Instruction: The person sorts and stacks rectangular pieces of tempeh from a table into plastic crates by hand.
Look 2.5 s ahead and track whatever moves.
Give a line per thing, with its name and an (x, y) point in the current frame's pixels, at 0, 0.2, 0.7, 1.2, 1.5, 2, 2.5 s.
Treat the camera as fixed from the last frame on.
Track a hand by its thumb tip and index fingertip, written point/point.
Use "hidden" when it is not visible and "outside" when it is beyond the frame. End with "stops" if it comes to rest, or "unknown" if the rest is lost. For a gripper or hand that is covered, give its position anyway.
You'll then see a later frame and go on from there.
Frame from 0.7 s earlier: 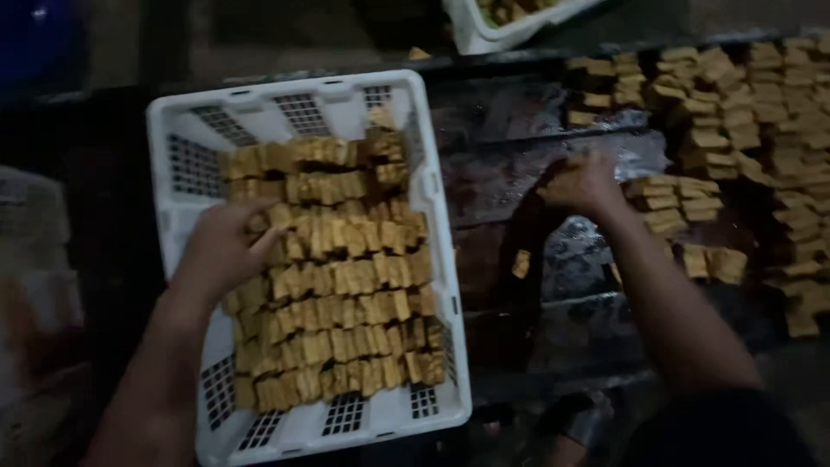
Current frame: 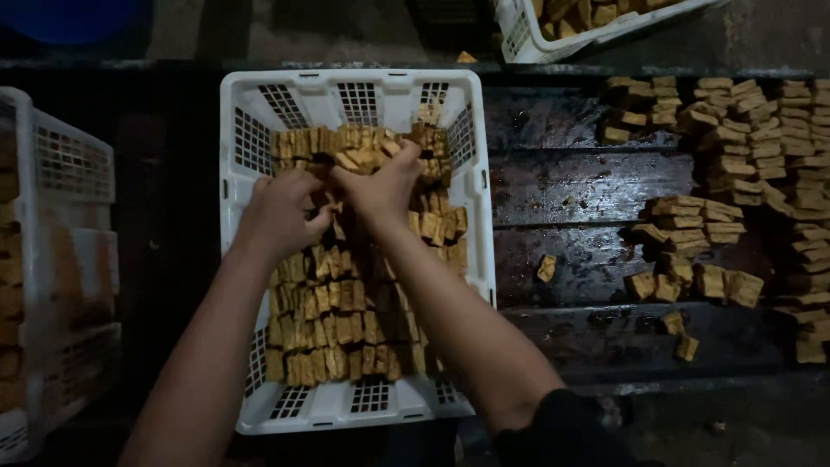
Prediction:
handful of rectangular tempeh pieces: (367, 157) (358, 165) (359, 168) (361, 183) (375, 185) (382, 181) (400, 174)
left hand: (330, 203)/(320, 189) (331, 207)/(318, 184) (349, 186)/(345, 164) (347, 198)/(357, 170) (349, 193)/(360, 171) (368, 193)/(375, 160) (406, 200)/(409, 184)
right hand: (332, 166)/(402, 143) (316, 172)/(387, 151) (369, 184)/(390, 157) (376, 206)/(369, 166) (401, 199)/(389, 162) (394, 204)/(396, 201) (614, 138)/(619, 116)

